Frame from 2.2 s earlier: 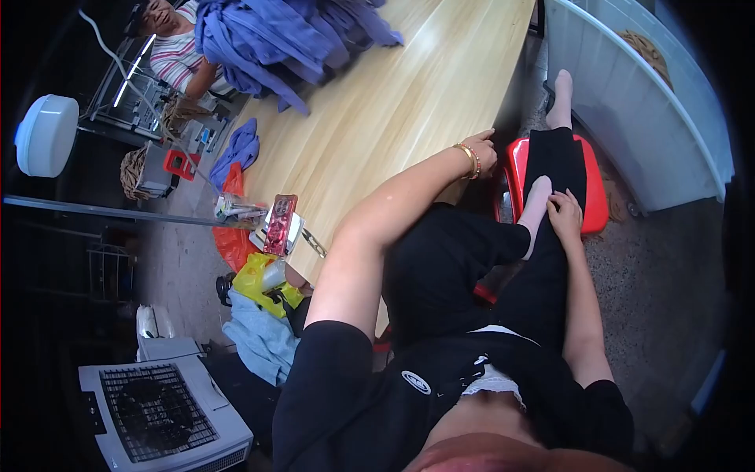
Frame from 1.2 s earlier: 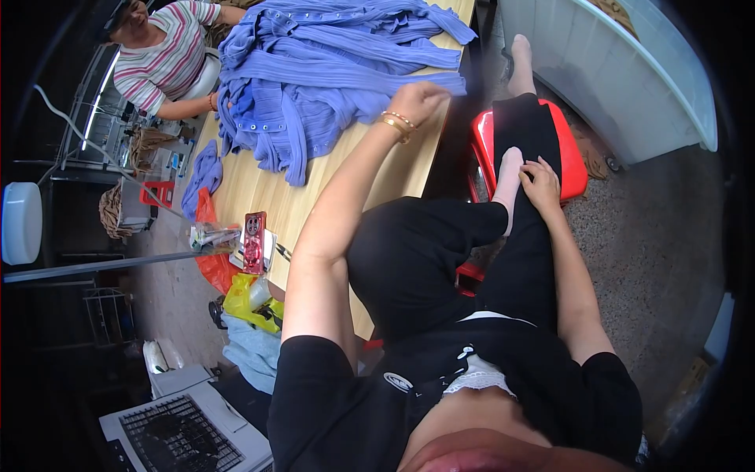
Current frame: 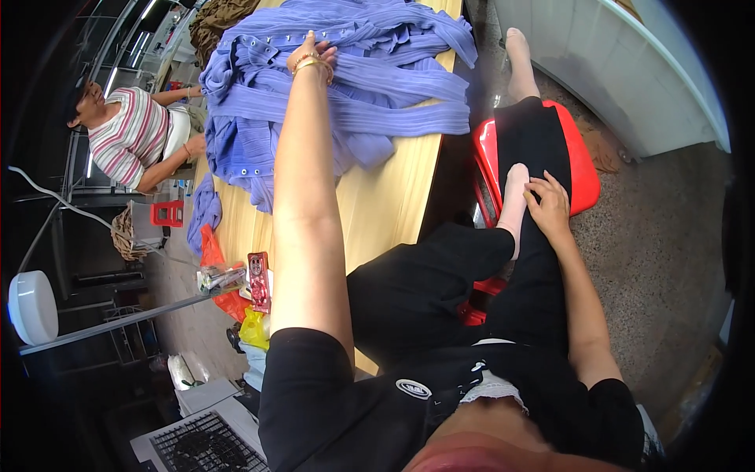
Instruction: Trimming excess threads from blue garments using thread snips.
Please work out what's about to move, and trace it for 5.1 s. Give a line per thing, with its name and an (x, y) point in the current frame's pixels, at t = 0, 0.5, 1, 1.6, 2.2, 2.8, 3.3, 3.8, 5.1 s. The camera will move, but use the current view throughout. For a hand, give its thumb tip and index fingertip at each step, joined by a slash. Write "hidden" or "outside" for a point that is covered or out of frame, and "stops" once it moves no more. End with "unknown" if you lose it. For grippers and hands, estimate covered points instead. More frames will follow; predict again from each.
blue ribbed cardigan: (348, 73) (330, 83) (258, 192) (283, 201) (301, 195) (319, 230) (319, 237) (307, 238) (302, 321)
left hand: (309, 32)/(317, 42) (259, 51)/(266, 49) (242, 216)/(245, 208) (333, 218)/(337, 215) (350, 209)/(353, 201) (351, 209)/(349, 196) (353, 212)/(351, 202) (356, 202)/(352, 194) (281, 116)/(287, 97)
right hand: (528, 194)/(530, 186) (530, 193)/(531, 187) (530, 189)/(531, 183) (532, 187)/(534, 180) (536, 187)/(539, 180) (535, 184)/(538, 177) (535, 184)/(538, 177) (421, 219)/(402, 183) (451, 390)/(453, 373)

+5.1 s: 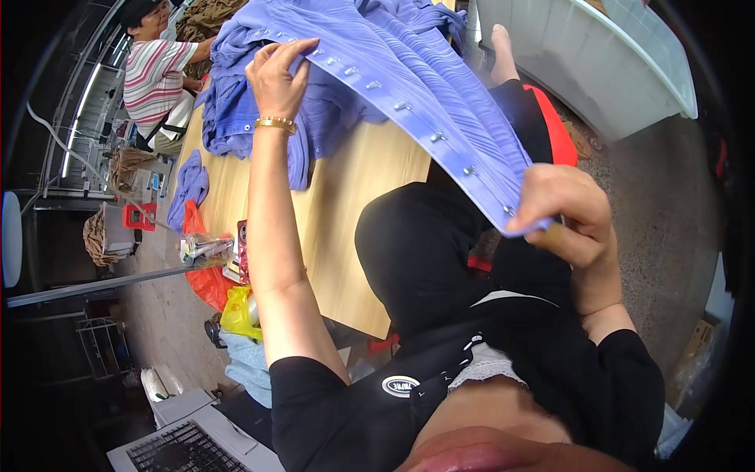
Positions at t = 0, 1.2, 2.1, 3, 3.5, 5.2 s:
blue ribbed cardigan: (419, 88) (385, 149) (400, 131) (370, 130) (360, 83) (337, 75)
metal thread snips: (290, 262) (290, 262) (290, 262) (289, 256) (378, 142) (585, 172)
left hand: (308, 60)/(319, 42) (291, 188)/(299, 196) (336, 227)/(330, 219) (297, 263)/(286, 256) (374, 161)/(366, 136) (252, 129)/(256, 134)
right hand: (526, 241)/(520, 227) (524, 104)/(511, 101) (477, 129)/(470, 124) (475, 164)/(470, 154) (402, 157)/(388, 142) (577, 168)/(577, 173)

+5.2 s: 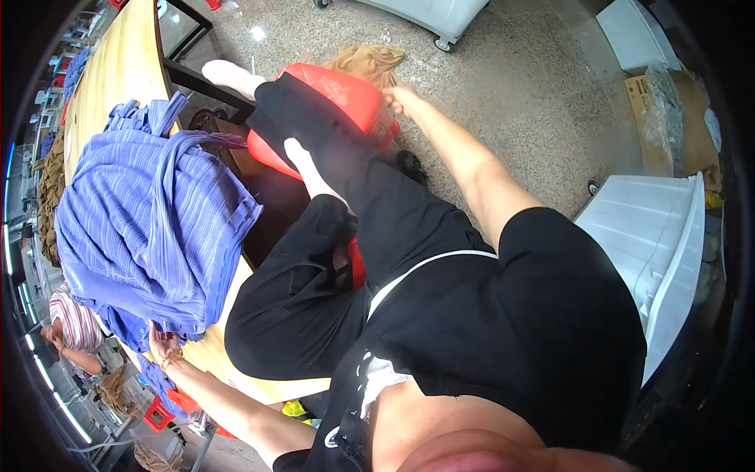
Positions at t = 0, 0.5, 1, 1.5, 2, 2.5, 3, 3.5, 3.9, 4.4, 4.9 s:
blue ribbed cardigan: (153, 218) (127, 245) (190, 285) (233, 339) (251, 345) (249, 350) (247, 357) (245, 354) (248, 357) (254, 362) (257, 358)
metal thread snips: (390, 85) (424, 116) (416, 77) (297, 125) (189, 384) (191, 339) (194, 338) (195, 335) (198, 344) (207, 345) (217, 346)
left hand: (147, 321)/(153, 318) (119, 414)/(107, 404) (159, 451)/(148, 440) (195, 361)/(177, 337) (212, 355)/(186, 329) (205, 361)/(187, 335) (219, 378)/(196, 356) (222, 371)/(200, 356) (232, 373)/(217, 354) (236, 381)/(224, 363) (245, 374)/(234, 360)
right hand: (381, 89)/(384, 94) (409, 117)/(415, 122) (410, 80)/(406, 80) (295, 123)/(278, 115) (215, 349)/(177, 352) (202, 320)/(204, 316) (199, 320)/(208, 319) (201, 317)/(211, 316) (204, 322)/(211, 319) (205, 330)/(211, 326) (228, 332)/(229, 328)

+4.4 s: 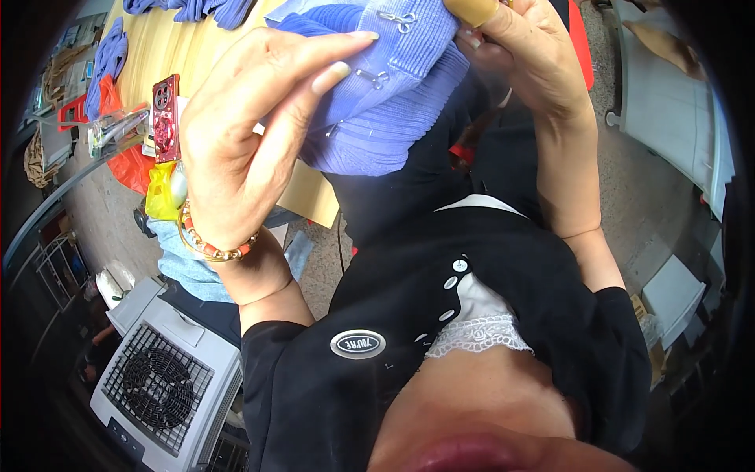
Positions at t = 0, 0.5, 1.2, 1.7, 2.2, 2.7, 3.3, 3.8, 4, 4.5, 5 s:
blue ribbed cardigan: (383, 94) (387, 97) (383, 89) (390, 93) (384, 95) (388, 91) (383, 109) (385, 112) (390, 110) (372, 101) (365, 93)
metal thread snips: (496, 5) (482, 19) (472, 12) (464, 15) (470, 18) (477, 16) (417, 47) (401, 56) (408, 53) (415, 39) (433, 7)
left hand: (315, 83)/(350, 40) (320, 92)/(361, 57) (324, 41)/(343, 23) (335, 40)/(330, 29) (353, 46)/(332, 32) (324, 37)/(321, 22) (321, 26)/(313, 11) (341, 22)/(325, 8) (348, 17)/(334, 5) (254, 24)/(255, 3) (287, 93)/(280, 62)
right hand: outside (429, 28)/(426, 28) (453, 49)/(447, 30) (422, 26)/(419, 27) (424, 26)/(421, 24) (440, 39)/(428, 14) (428, 80)/(406, 11) (427, 77)/(401, 24) (433, 74)/(413, 22) (431, 63)/(411, 14) (415, 21)/outside

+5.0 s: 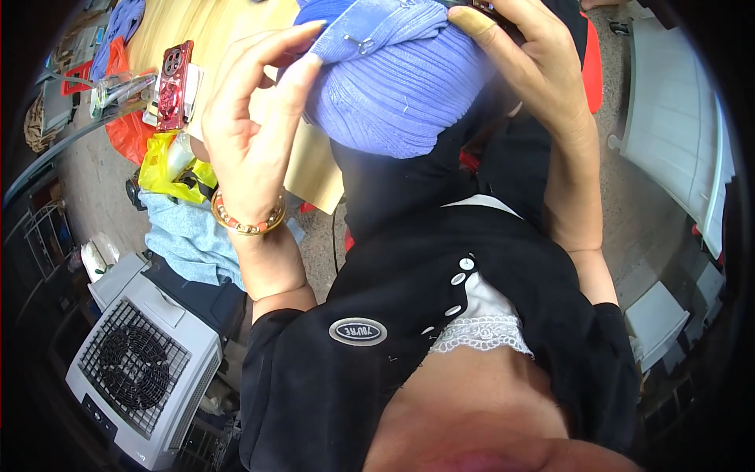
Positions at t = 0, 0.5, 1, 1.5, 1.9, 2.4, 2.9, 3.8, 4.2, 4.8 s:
metal thread snips: (474, 6) (493, 5) (487, 45) (503, 42) (504, 21) (510, 43) (512, 51) (514, 56) stops
left hand: (315, 65)/(312, 32) (329, 40)/(331, 6) (313, 39)/outside (306, 42)/outside (330, 79)/(325, 39) (363, 86)/(352, 58) (339, 68)/(330, 60) (361, 80)/(357, 58) (328, 67)/(320, 59) (327, 34)/(327, 19)
right hand: (455, 16)/outside (483, 16)/outside (437, 67)/outside (438, 69)/outside (451, 30)/(458, 1) (456, 47)/(459, 18) (463, 53)/(462, 24) stops

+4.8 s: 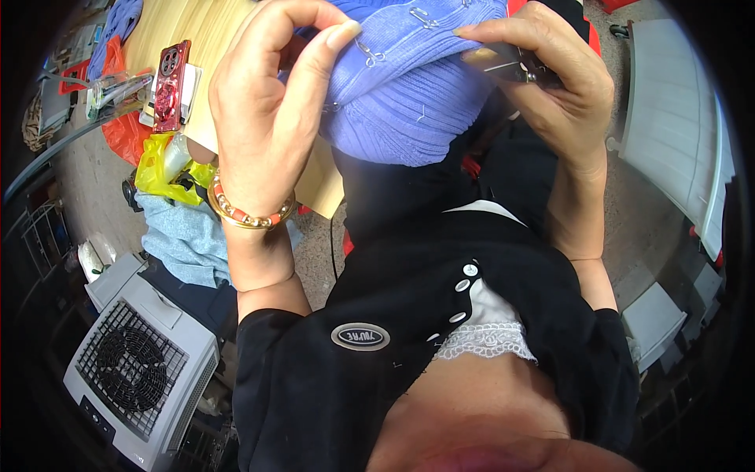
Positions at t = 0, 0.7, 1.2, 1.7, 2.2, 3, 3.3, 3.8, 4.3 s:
blue ribbed cardigan: (401, 83) (405, 78) (400, 76) (395, 76) (400, 78) (402, 77) (404, 78) (386, 84) (371, 104)
metal thread snips: (523, 66) (528, 68) (520, 62) (519, 55) (523, 60) (520, 60) (520, 60) (481, 49) (439, 37)
left hand: (331, 35)/(330, 19) (340, 24)/(339, 8) (328, 45)/(355, 24) (324, 42)/(331, 25) (347, 21)/(350, 9) (346, 18)/(350, 3) (346, 14)/(352, 1) (315, 30)/(317, 13) (314, 46)/(317, 28)
right hand: (474, 59)/(474, 27) (483, 57)/(470, 23) (506, 62)/(468, 28) (502, 57)/(463, 20) (511, 64)/(472, 23) (510, 65)/(468, 25) (505, 68)/(470, 25) (441, 61)/(436, 14) (381, 71)/(371, 16)

